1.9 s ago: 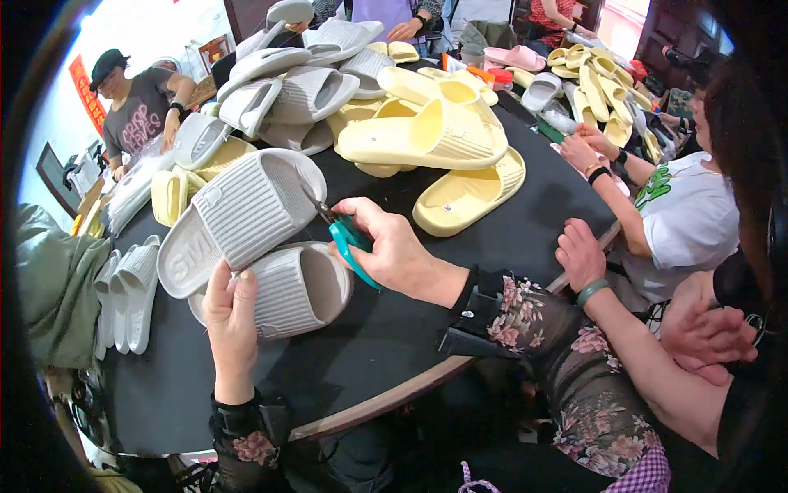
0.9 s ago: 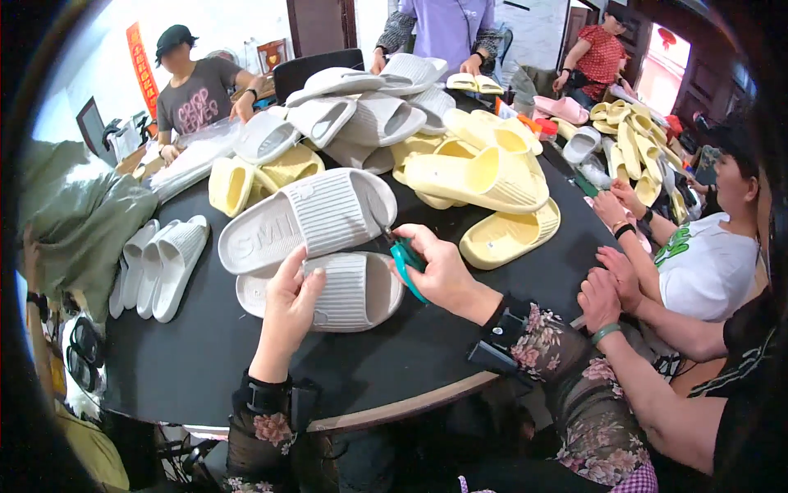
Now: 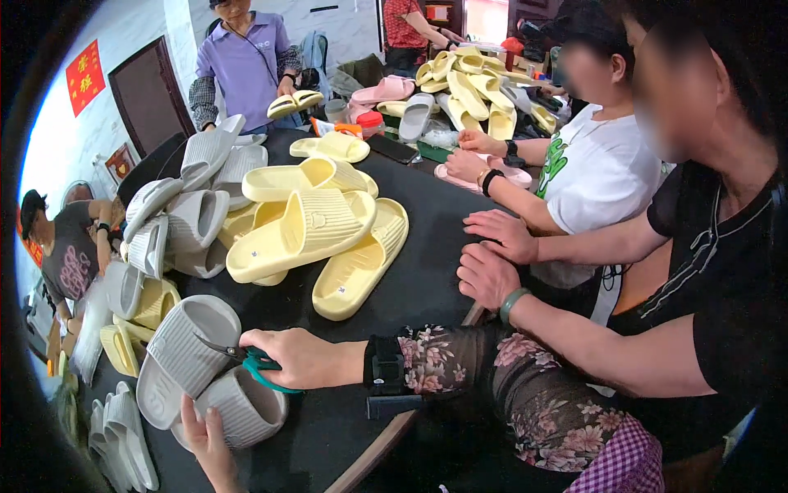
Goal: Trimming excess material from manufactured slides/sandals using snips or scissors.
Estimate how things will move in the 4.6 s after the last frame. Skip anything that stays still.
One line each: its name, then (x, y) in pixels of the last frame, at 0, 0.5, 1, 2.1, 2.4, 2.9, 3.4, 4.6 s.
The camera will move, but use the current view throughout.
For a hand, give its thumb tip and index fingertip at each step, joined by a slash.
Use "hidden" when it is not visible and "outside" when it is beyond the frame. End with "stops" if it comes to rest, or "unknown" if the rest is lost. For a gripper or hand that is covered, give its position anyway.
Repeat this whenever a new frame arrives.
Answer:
teal-handled scissors: (252, 361) (256, 361) (276, 348) (277, 342) (275, 343) (278, 342) (279, 336) (269, 358)
gray ribbed slide: (187, 357) (190, 362) (197, 351) (210, 355) stops
left hand: (210, 411)/(187, 386) (215, 414)/(190, 389) (236, 402)/(211, 379) unknown
right hand: (260, 373)/(244, 343) (263, 374)/(245, 344) (280, 359)/(260, 333) (276, 356)/(263, 327) (274, 354)/(261, 326) (277, 357)/(266, 330) (279, 349)/(265, 321) (277, 368)/(262, 343)

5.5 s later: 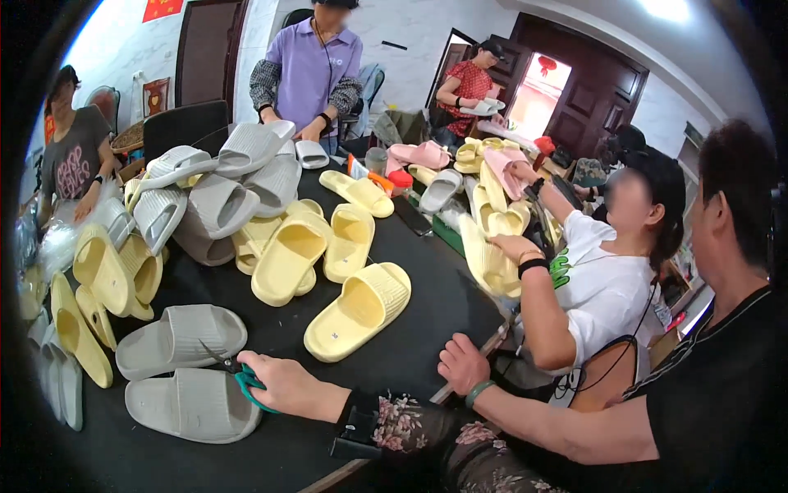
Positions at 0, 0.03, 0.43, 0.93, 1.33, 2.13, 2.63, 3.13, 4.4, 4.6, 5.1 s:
left hand: (307, 474)/(400, 472) (309, 477)/(398, 477) outside outside outside outside unknown

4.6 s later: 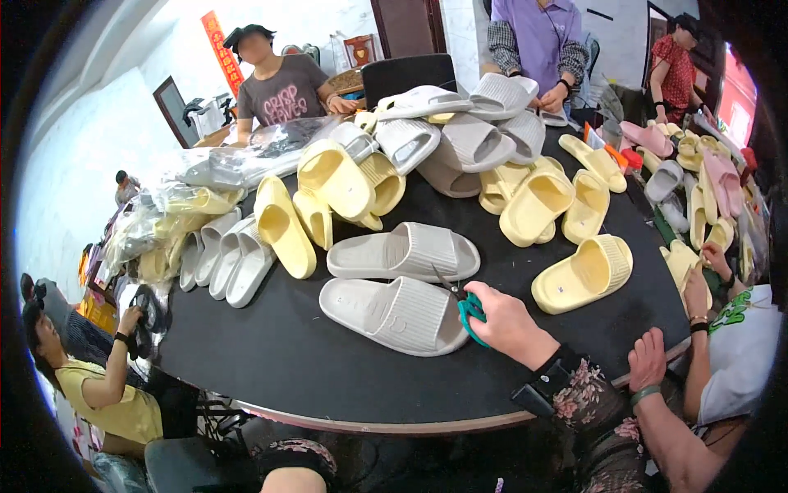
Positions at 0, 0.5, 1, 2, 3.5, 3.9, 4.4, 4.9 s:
teal-handled scissors: (465, 304) (459, 303) (451, 304) (468, 307) (490, 266) (484, 267) (481, 271) (470, 286)
yellow ribbed slide: (284, 227) (284, 227) (278, 224) (272, 188) (375, 260) (383, 277) (386, 277) (368, 253)
yellow ribbed slide: hidden hidden hidden hidden (443, 316) (438, 317) (440, 317) (399, 314)
left hand: outside (284, 260)/(285, 257) (286, 238)/(279, 224) (275, 192)/(263, 171) (397, 300)/(371, 254) (411, 314)/(397, 282) (414, 299)/(400, 283) (365, 295)/(362, 286)
right hand: (467, 314)/(468, 290) (465, 314)/(465, 290) (454, 317)/(464, 296) (471, 314)/(472, 289) (481, 270)/(485, 256) (476, 272)/(481, 259) (471, 277)/(479, 259) (458, 298)/(464, 271)

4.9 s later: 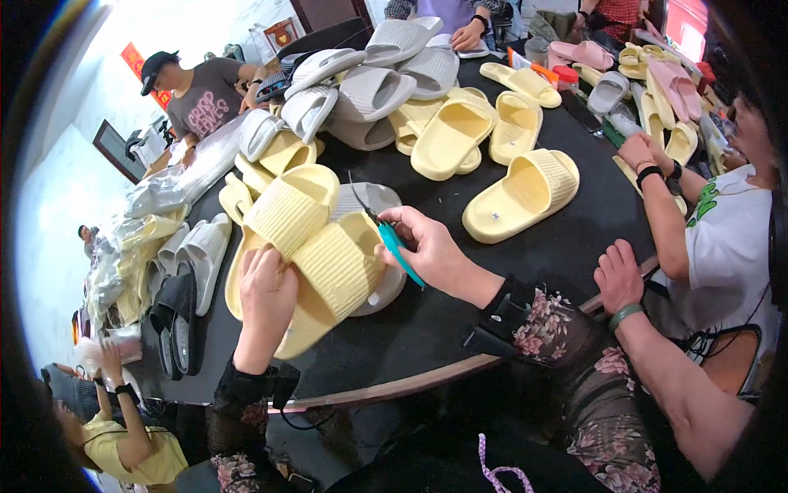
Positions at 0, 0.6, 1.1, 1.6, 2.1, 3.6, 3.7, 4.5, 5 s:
teal-handled scissors: (388, 235) (373, 273) (373, 276) (377, 274) (382, 276) (382, 259) (383, 258) (386, 254) (388, 244)
yellow ribbed slide: (281, 230) (238, 227) (245, 222) (265, 222) (263, 228) (295, 236) (296, 235) (298, 236) (290, 235)
yellow ribbed slide: (327, 281) (288, 264) (293, 263) (310, 269) (306, 274) (324, 297) stops
left hand: (289, 271)/(284, 264) (246, 271)/(242, 260) (250, 268)/(244, 252) (263, 270)/(259, 249) (264, 269)/(261, 249) (295, 293)/(297, 279) (296, 293)/(297, 280) (298, 296)/(300, 282) (285, 290)/(286, 273)
right hand: (376, 251)/(378, 222) (371, 295)/(365, 257) (373, 294)/(369, 260) (377, 291)/(373, 258) (380, 287)/(374, 256) (380, 273)/(378, 233) (380, 273)/(378, 233) (380, 274)/(382, 231) (382, 260)/(383, 224)

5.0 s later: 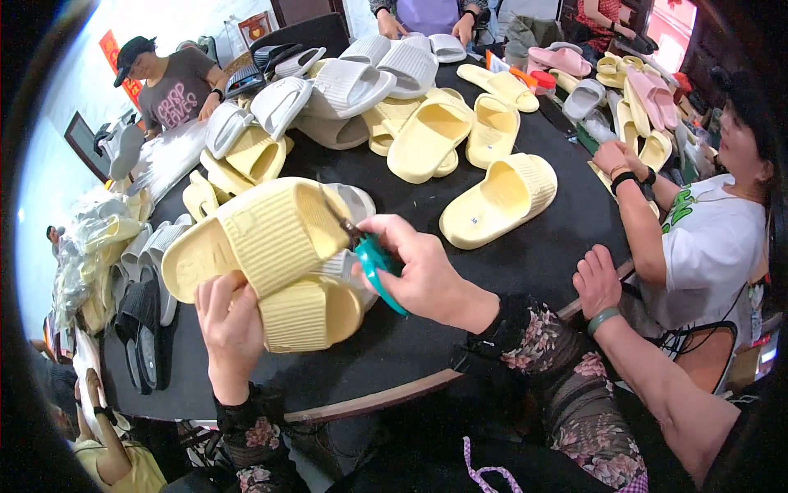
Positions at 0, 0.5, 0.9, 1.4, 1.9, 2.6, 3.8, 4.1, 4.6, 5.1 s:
teal-handled scissors: (367, 251) (371, 239) (367, 251) (382, 248) (390, 234) (403, 227) (388, 245) (386, 247) (374, 266) (430, 351)
gray ribbed slide: (352, 203) (352, 203) (352, 203) (378, 175) (417, 161) (403, 179) stops
gray ribbed slide: (345, 272) (345, 272) (345, 272) (425, 226) (457, 222) (444, 224) stops
yellow ribbed slide: (259, 240) (208, 269) (241, 256) (296, 221) (339, 201) (348, 124) (387, 141) stops
yellow ribbed slide: (295, 313) (235, 326) (247, 315) (310, 280) (343, 266) (386, 177) (473, 176) stops
black ribbed slide: (130, 335) (130, 335) (130, 335) (130, 335) (130, 335) (130, 335) (130, 318) (129, 306) (160, 260) (253, 285)
black ribbed slide: (148, 328) (148, 328) (148, 328) (148, 328) (148, 328) (148, 328) (152, 310) (152, 310) (206, 301) (303, 354)
left hand: (253, 301)/(254, 283) (205, 308)/(200, 294) (234, 290)/(230, 279) (289, 249)/(294, 238) (342, 229)/(348, 219) (343, 149)/(341, 143) (125, 319)/(128, 320) (123, 295)/(127, 299) (178, 282)/(171, 259) (276, 346)/(249, 301)
right hand: (361, 270)/(361, 229) (359, 258)/(366, 225) (354, 269)/(358, 233) (366, 267)/(370, 223) (368, 258)/(375, 213) (376, 256)/(383, 208) (377, 267)/(374, 228) (377, 267)/(372, 230) (362, 285)/(361, 245) (417, 380)/(408, 325)

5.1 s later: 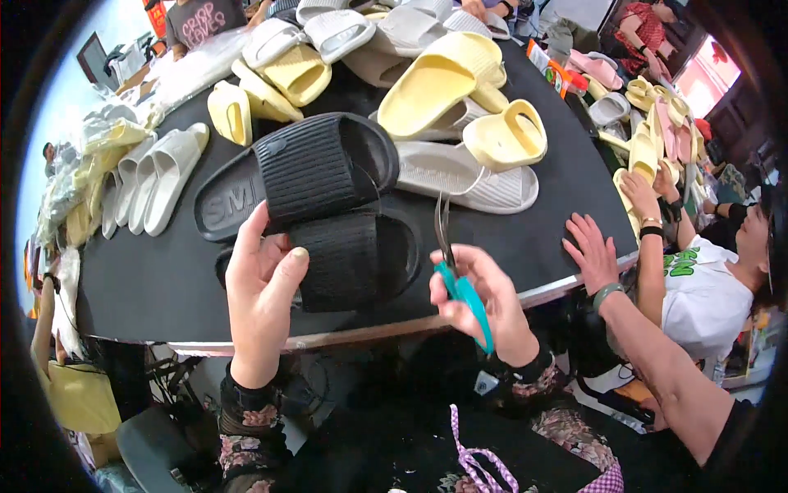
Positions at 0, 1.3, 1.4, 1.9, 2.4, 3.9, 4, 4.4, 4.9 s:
teal-handled scissors: (456, 281) (442, 344) (440, 349) (440, 359) (433, 352) (419, 321) (417, 318) (415, 311) (408, 296)
black ribbed slide: (298, 175) (311, 249) (314, 248) (297, 248) stops
black ribbed slide: (330, 263) (344, 314) (345, 313) (346, 300) (346, 306) (345, 317) (347, 317) (347, 319) (339, 323)
left hand: (297, 252)/(273, 202) (322, 303)/(275, 249) (320, 302)/(288, 254) (310, 301)/(278, 259) (313, 312)/(278, 264) (322, 333)/(285, 273) (324, 336)/(287, 274) (328, 331)/(284, 277) (332, 333)/(285, 277)
right hand: (439, 309)/(437, 253) (443, 374)/(427, 323) (440, 378)/(425, 330) (444, 383)/(429, 339) (438, 373)/(425, 332) (423, 348)/(422, 303) (420, 343)/(419, 299) (421, 337)/(420, 289) (412, 322)/(414, 276)

